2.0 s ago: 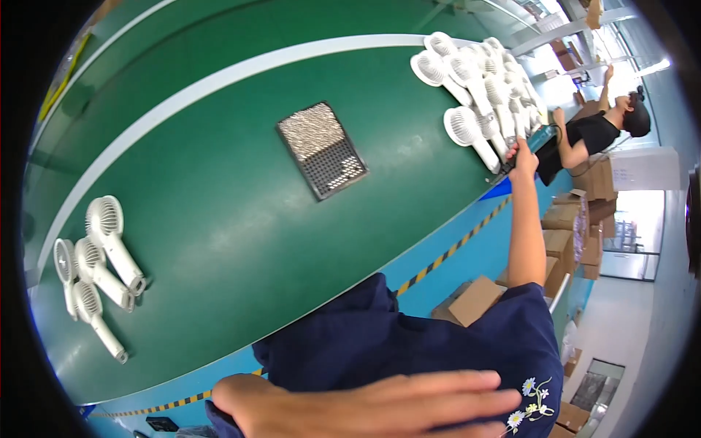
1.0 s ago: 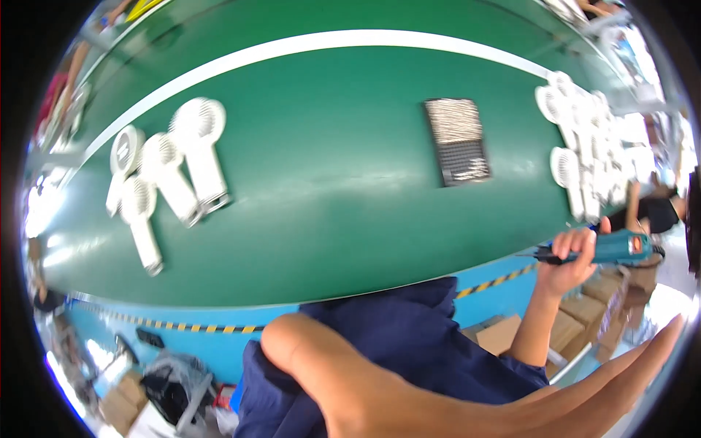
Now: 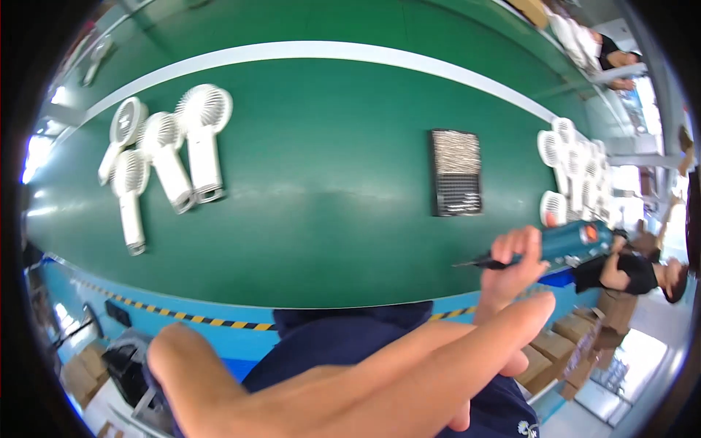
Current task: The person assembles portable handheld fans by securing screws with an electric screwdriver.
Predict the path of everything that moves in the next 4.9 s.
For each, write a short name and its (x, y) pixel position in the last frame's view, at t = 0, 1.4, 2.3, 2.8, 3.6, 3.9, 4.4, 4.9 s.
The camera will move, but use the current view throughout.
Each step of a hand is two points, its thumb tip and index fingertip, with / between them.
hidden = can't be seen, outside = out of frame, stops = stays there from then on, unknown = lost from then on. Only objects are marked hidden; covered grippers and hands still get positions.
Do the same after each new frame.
teal electric screwdriver: (553, 245) (562, 197) (564, 210) (559, 198) (559, 185) (558, 183) (556, 186) (560, 190)
white handheld fan: (204, 140) (384, 138) (392, 144) (393, 150) (408, 159) stops
left hand: outside/(515, 323) (417, 178)/(411, 157) (432, 207)/(424, 174) (433, 209)/(425, 182) (434, 218)/(431, 190) (435, 217)/(430, 191) (436, 217)/(429, 192) (439, 212)/(433, 189)
right hand: (532, 231)/(546, 211) (569, 230)/(552, 156) (589, 243)/(586, 172) (584, 229)/(570, 160) (583, 210)/(556, 149) (583, 205)/(553, 146) (580, 206)/(557, 150) (583, 211)/(559, 153)

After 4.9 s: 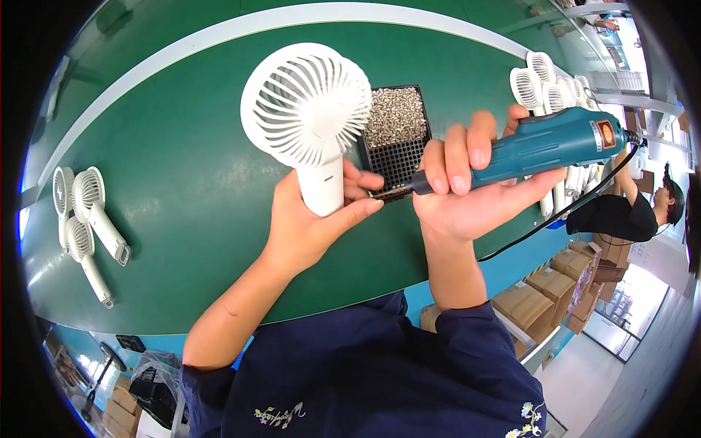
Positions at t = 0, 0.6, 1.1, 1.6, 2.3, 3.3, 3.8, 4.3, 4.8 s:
teal electric screwdriver: (528, 151) (523, 246) (506, 221) (503, 245) (524, 223) (531, 209) (520, 183) (515, 178) (499, 321)
white handheld fan: (314, 138) (267, 132) (268, 133) (270, 134) (274, 134) (267, 137) (267, 138) (270, 137) (270, 131)
left hand: (366, 198)/(354, 171) (264, 136)/(303, 149) (268, 137)/(307, 151) (270, 138)/(308, 152) (322, 159)/(321, 155) (336, 176)/(324, 155) (335, 175)/(324, 157) (338, 175)/(323, 154) (266, 136)/(312, 150)
right hand: (564, 177)/(521, 100) (549, 302)/(531, 144) (530, 288)/(468, 120) (513, 311)/(447, 150) (550, 285)/(553, 148) (561, 260)/(565, 151) (558, 226)/(545, 134) (558, 217)/(531, 134) (521, 365)/(536, 247)

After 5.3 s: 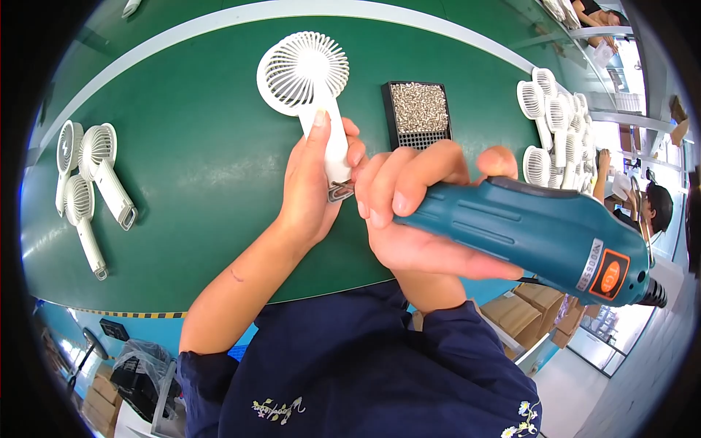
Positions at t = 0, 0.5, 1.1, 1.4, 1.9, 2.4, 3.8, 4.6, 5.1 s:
teal electric screwdriver: (517, 230) (546, 247) (393, 174) (395, 193) (400, 208) (455, 209) hidden (518, 218) (490, 215)
white handheld fan: (317, 106) (316, 104) (295, 126) (302, 136) (324, 126) (389, 145) hidden hidden hidden
white handheld fan: (133, 5) (133, 5) (133, 5) (133, 5) (133, 5) (133, 5) (133, 5) outside (89, 41)
left hand: (316, 110)/(354, 130) (319, 109)/(355, 128) (322, 142)/(342, 139) (333, 137)/(343, 153) (350, 135)/(356, 148) (406, 191)/(405, 148) (338, 266)/(344, 254) outside (97, 45)/(78, 59)
right hand: (527, 286)/(511, 151) (555, 300)/(563, 182) (346, 211)/(343, 196) (341, 219)/(344, 219) (357, 239)/(352, 217) (419, 228)/(408, 216) (587, 183)/(583, 188) (487, 240)/(467, 220) (469, 231)/(446, 210)

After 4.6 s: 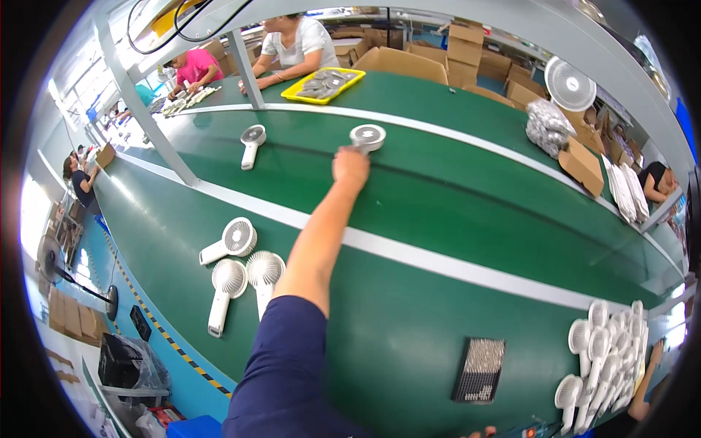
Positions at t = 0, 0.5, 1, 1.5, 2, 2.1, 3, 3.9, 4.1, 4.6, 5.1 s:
teal electric screwdriver: (528, 431) (511, 428) (494, 423) (484, 410) (565, 407) (562, 399) (560, 391) (508, 427) (504, 425) outside (565, 400)
white handheld fan: (364, 143) (278, 144) (295, 145) (435, 414) (454, 409) (462, 404) (470, 391) (430, 396) (420, 393) (405, 388) (451, 401)
white handheld fan: (251, 145) (257, 143) (313, 152) (425, 354) (431, 363) (435, 364) (433, 361) (441, 368) stops
left hand: (366, 157)/(354, 155) (282, 158)/(262, 152) (300, 147)/(305, 163) (376, 360)/(398, 380) (378, 377)/(422, 372) (381, 377)/(426, 372) (379, 376)/(426, 371) (393, 380)/(439, 379) (391, 381)/(438, 381) (396, 381)/(442, 379) (389, 381)/(435, 379)
right hand: outside/(490, 429) (489, 437)/(481, 421) (489, 422)/(482, 408) (443, 417)/(455, 400) (557, 436)/(566, 374) (562, 426)/(564, 369) (561, 418)/(552, 362) outside/(517, 387) outside/(512, 384) outside/(498, 413) (568, 432)/(566, 375)

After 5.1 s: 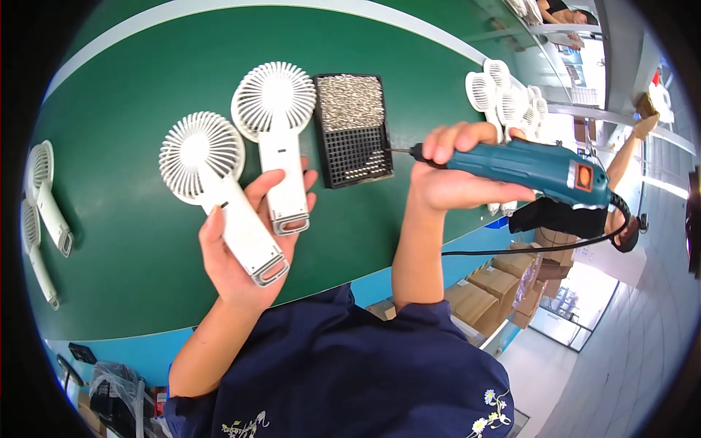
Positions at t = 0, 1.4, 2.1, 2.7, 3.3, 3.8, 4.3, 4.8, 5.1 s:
teal electric screwdriver: (515, 168) (485, 191) (483, 259) (516, 177) (503, 161) (499, 150) (496, 148) (504, 161) (503, 160)
right hand: (534, 219)/(502, 127) (531, 242)/(480, 110) (510, 302)/(470, 172) (531, 218)/(509, 125) (526, 205)/(491, 119) (530, 185)/(495, 114) (528, 181)/(494, 113) (529, 201)/(496, 118) (522, 205)/(486, 117)

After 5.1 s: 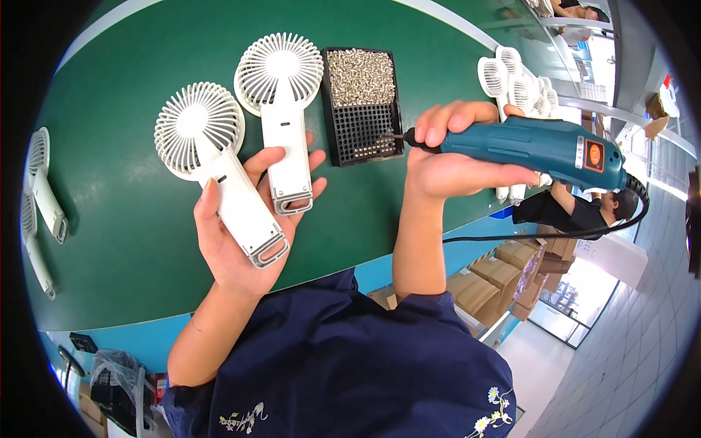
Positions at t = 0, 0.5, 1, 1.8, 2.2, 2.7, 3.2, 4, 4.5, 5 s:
teal electric screwdriver: (520, 146) (535, 234) (460, 190) (434, 188) (424, 279) (371, 363) (397, 413) (455, 361) (535, 155) (522, 141)
white handheld fan: (219, 166) (220, 164) (229, 161) (229, 161) (229, 161) (232, 157) (237, 157) (237, 157) (224, 167) (223, 164)
left hand: (202, 172)/(282, 139) (210, 171)/(290, 137) (218, 169)/(298, 143) unknown
right hand: (538, 194)/(503, 100) (589, 289)/(587, 165) (575, 249)/(437, 32) (566, 241)/(393, 33) (564, 351)/(389, 43) (369, 320)/(317, 249) (413, 405)/(323, 305) (498, 391)/(435, 258) (548, 198)/(494, 122) (542, 177)/(508, 98)

